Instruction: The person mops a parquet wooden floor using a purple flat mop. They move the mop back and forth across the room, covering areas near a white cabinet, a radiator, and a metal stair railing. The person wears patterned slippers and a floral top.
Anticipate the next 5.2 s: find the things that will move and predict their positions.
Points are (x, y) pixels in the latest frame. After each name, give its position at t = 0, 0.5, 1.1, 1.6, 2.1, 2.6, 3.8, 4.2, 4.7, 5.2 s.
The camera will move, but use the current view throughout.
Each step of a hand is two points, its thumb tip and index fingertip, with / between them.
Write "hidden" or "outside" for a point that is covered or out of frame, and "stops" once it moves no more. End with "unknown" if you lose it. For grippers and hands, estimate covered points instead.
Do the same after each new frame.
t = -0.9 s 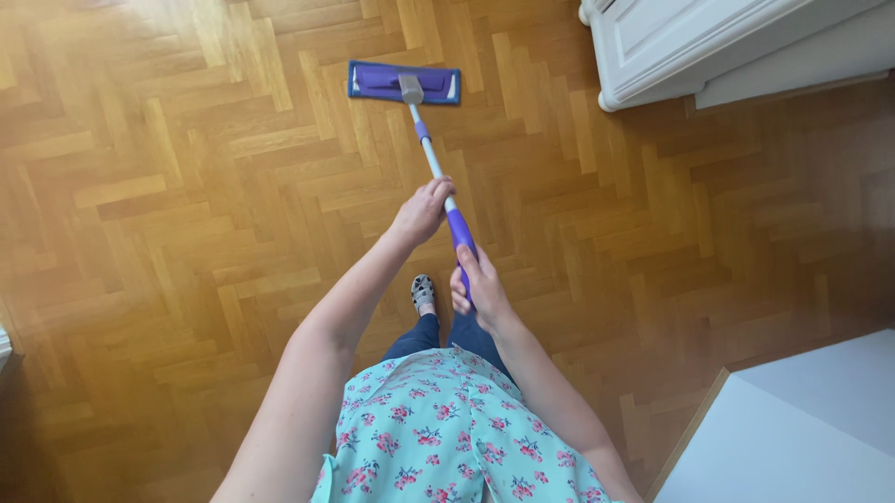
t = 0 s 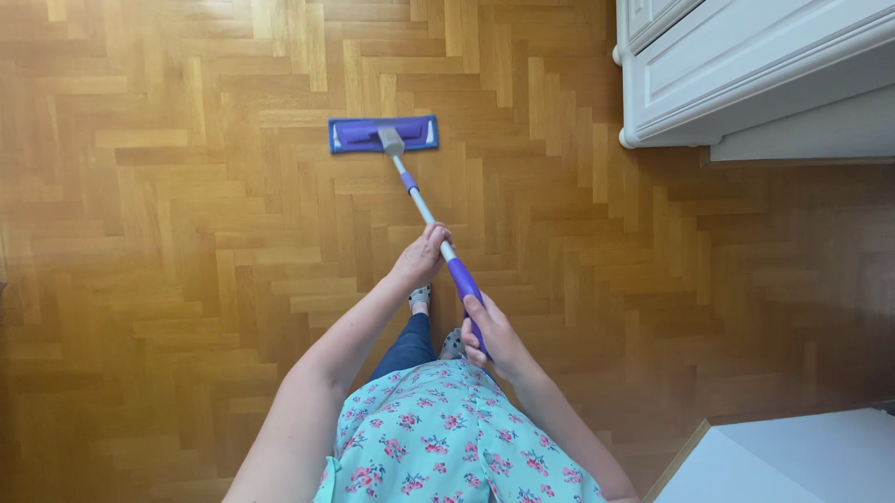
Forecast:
purple flat mop: (408, 182) (410, 243) (377, 278) (323, 276) (316, 344) (413, 407) (685, 454) (709, 380) (741, 304) (788, 280)
left hand: (453, 249)/(449, 242) (453, 284)/(450, 279) (418, 330)/(421, 319) (373, 352)/(382, 325) (370, 370)/(369, 361) (454, 422)/(451, 414) (645, 480)/(657, 475) (659, 423)/(681, 421) (667, 359)/(697, 355) (699, 332)/(734, 325)
right hand: (468, 294)/(462, 289) (476, 351)/(469, 342) (447, 395)/(441, 386) (400, 362)/(399, 358) (377, 454)/(389, 428) outside outside (663, 466)/(653, 466) (678, 378)/(665, 382) (726, 350)/(713, 355)

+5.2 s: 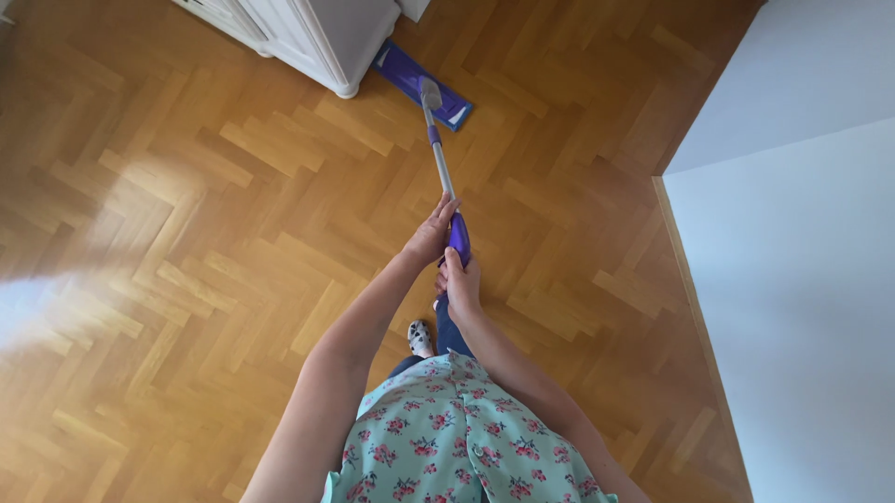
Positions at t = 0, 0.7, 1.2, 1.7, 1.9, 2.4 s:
purple flat mop: (434, 136) (499, 76) (517, 18) (518, 16) (516, 49) (544, 66)
left hand: (450, 232)/(460, 200) (502, 184)/(519, 157) (482, 131)/(485, 127) (480, 125)/(502, 113) (476, 155)/(490, 145) (494, 167)/(518, 154)
right hand: (449, 245)/(452, 255) (511, 188)/(510, 197) (499, 118)/(504, 120) (474, 130)/(489, 137) (472, 147)/(486, 164) (515, 155)/(519, 171)

